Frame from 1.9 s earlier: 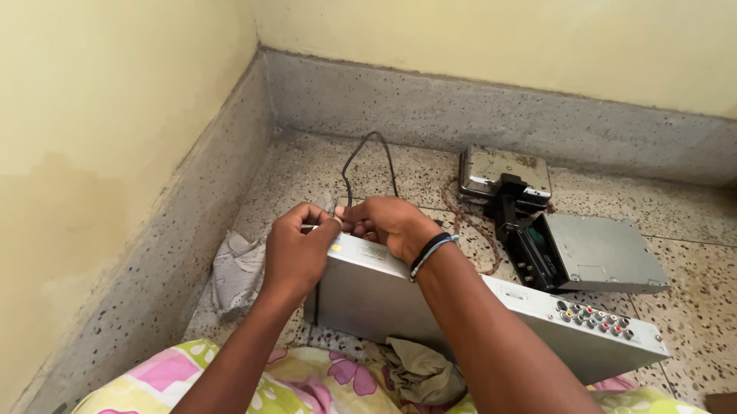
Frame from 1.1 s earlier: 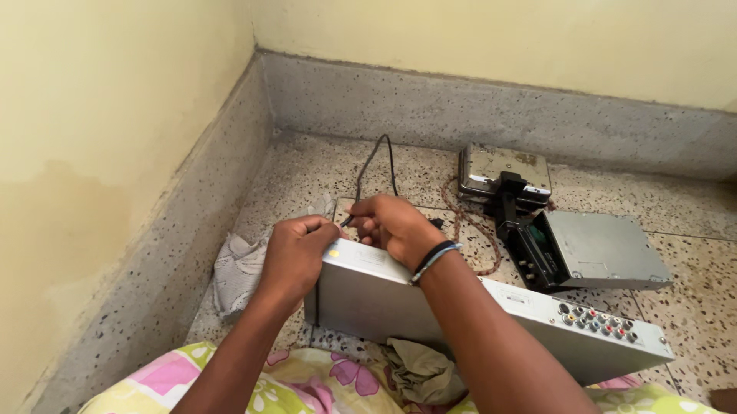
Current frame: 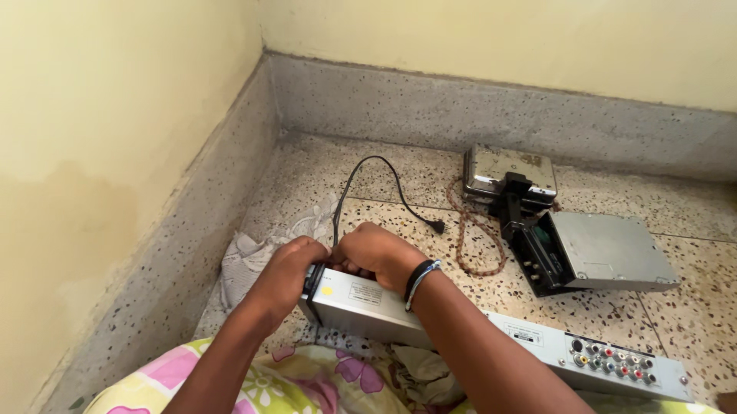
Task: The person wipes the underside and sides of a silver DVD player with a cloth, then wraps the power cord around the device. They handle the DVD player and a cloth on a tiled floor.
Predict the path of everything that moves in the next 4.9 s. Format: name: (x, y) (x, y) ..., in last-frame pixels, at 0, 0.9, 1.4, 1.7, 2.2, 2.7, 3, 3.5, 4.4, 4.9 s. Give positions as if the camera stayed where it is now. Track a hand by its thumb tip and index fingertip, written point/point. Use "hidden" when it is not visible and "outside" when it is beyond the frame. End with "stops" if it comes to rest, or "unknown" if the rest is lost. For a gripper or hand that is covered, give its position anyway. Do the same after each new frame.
silver DVD player: (489, 336) (487, 348) (465, 334) (461, 337) (465, 342) (457, 337) (457, 335) (458, 334) (455, 324) (445, 317)
black power cord: (339, 209) (327, 222) (335, 200) (337, 210) (340, 211) (351, 210) (349, 214) (341, 218) (331, 217) (331, 219)
left hand: (318, 251)/(329, 265) (318, 273)/(337, 287) (309, 254)/(326, 254) (303, 260)/(325, 258) (314, 257)/(332, 266) (317, 265)/(324, 266) (322, 271)/(323, 276) (320, 274)/(322, 278) (300, 278)/(306, 273) (308, 283)/(304, 286)
right hand: (340, 250)/(335, 263) (312, 263)/(327, 276) (314, 232)/(329, 246) (321, 243)/(330, 257) (326, 242)/(328, 249) (332, 251)/(335, 253) (336, 253)/(343, 258) (332, 254)/(346, 261) (326, 253)/(339, 251) (326, 246)/(341, 245)

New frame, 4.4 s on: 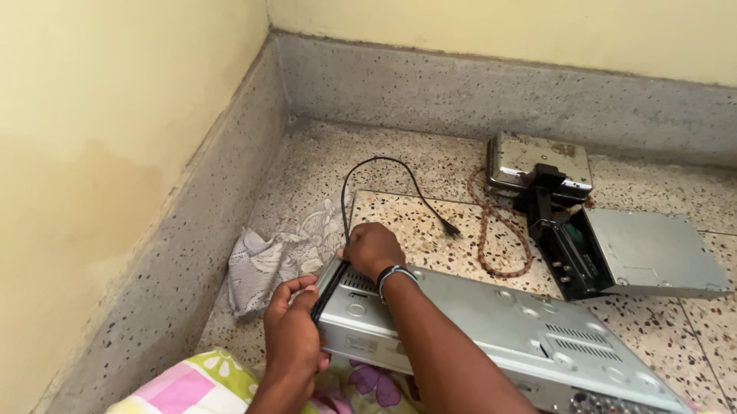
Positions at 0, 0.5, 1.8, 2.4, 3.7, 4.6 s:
silver DVD player: (481, 339) (470, 331) (468, 327) (467, 327) (463, 319) (465, 313)
black power cord: (344, 216) (345, 219) (350, 224) (349, 225) (351, 219) (358, 221)
left hand: (312, 288)/(318, 282) (321, 293)/(317, 294) (338, 299)/(318, 294) (339, 298)/(342, 271) (339, 304)/(337, 266) (332, 272)/(326, 279)
right hand: (340, 255)/(353, 253) (339, 248)/(355, 247) (341, 252)/(355, 251) (341, 254)/(353, 251) (350, 233)/(357, 236) (354, 231)/(361, 232)

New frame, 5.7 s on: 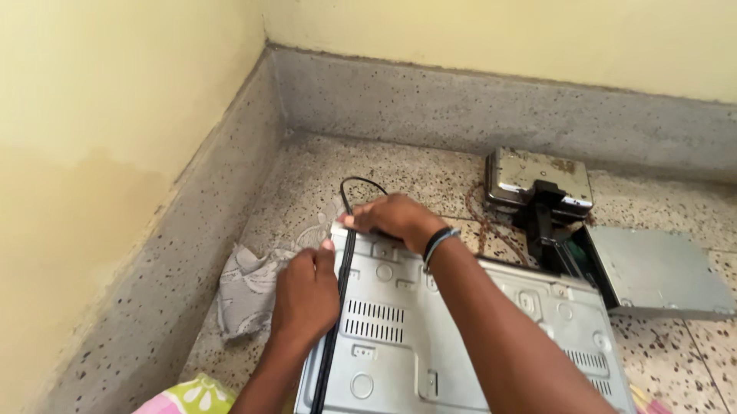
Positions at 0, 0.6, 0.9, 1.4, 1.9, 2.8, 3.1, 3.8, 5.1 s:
silver DVD player: (461, 339) (459, 256) (468, 280) (482, 312) (489, 330) (492, 340) (494, 341) (491, 344) (496, 369)
black power cord: (349, 232) (319, 190) (333, 208) (316, 237) (316, 247) (310, 259) (324, 250) (316, 262) (304, 274)
left hand: (326, 241)/(327, 267) (290, 214)/(304, 213) (308, 242)/(321, 228) (310, 267)/(321, 239) (324, 282)/(310, 239) (322, 299)/(311, 259) (327, 299)/(318, 267) (307, 279)/(313, 272) (309, 309)/(302, 305)
right hand: (347, 220)/(347, 223) (313, 170)/(308, 162) (327, 212)/(324, 199) (316, 251)/(317, 237) (311, 268)/(321, 255) (294, 239)/(299, 253) (316, 227)/(317, 246) (307, 242)/(304, 254) (313, 284)/(317, 301)

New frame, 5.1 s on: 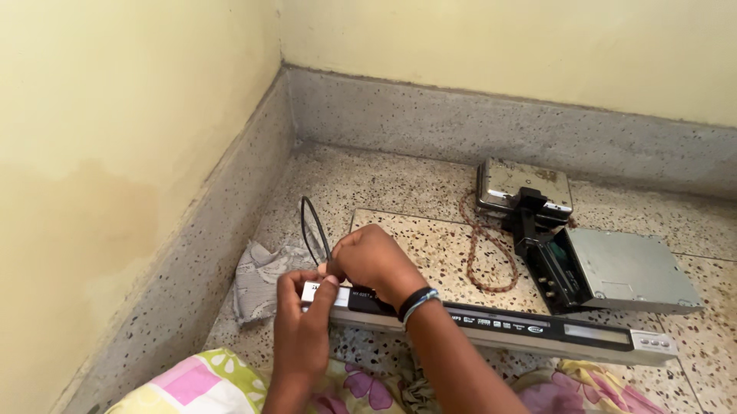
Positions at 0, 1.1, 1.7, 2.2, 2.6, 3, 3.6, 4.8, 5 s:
silver DVD player: (484, 328) (493, 358) (492, 367) (491, 364) (480, 366) (480, 368) (476, 366) (474, 358) (477, 358)
black power cord: (325, 253) (325, 269) (322, 273) (325, 269) (327, 299) (325, 304) (335, 308) stops
left hand: (329, 278)/(322, 278) (324, 293)/(339, 315) (326, 304)/(338, 322) (323, 303)/(335, 322) (311, 299)/(312, 311) (319, 318)/(332, 326) (326, 326)/(333, 317) (343, 340)/(330, 312) (341, 342)/(330, 315)
right hand: (331, 263)/(335, 276) (318, 279)/(330, 292) (318, 283)/(324, 300) (317, 278)/(325, 291) (318, 300)/(324, 311) (321, 309)/(330, 316) (333, 302)/(341, 315) (338, 294)/(344, 301) (336, 296)/(343, 300)

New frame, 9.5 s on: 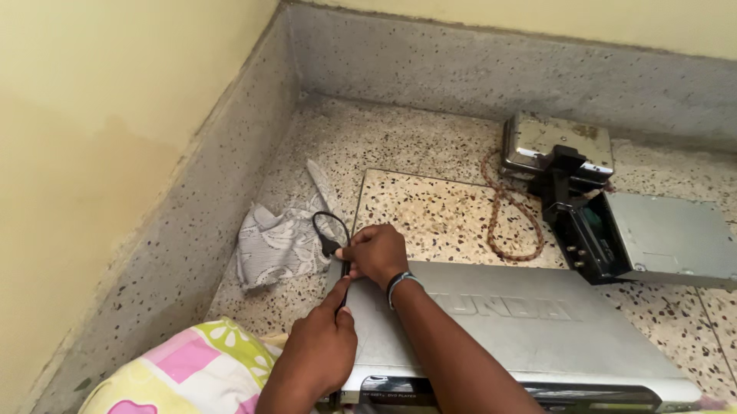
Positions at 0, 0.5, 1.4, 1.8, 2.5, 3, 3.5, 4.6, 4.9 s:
silver DVD player: (491, 328) (493, 332) (482, 322) (488, 305) (501, 256) (513, 276) (523, 301) (538, 372) (533, 376)
black power cord: (347, 267) (343, 264) (360, 254) (374, 230) (365, 227) (353, 236) (347, 252) (340, 336) (343, 324)
left hand: (343, 312)/(343, 280) (342, 310)/(340, 279) (374, 299)/(324, 245) (378, 286)/(327, 236) (367, 253)/(343, 224) (354, 279)/(345, 236) (352, 260)/(352, 236) (348, 347)/(307, 321) (345, 353)/(316, 330)
right hand: (337, 252)/(347, 256) (337, 250)/(355, 255) (357, 213)/(357, 218) (365, 168)/(377, 170) (376, 152)/(382, 164) (356, 189)/(377, 219) (352, 231)/(364, 240) (323, 286)/(334, 306) (352, 252)/(347, 263)

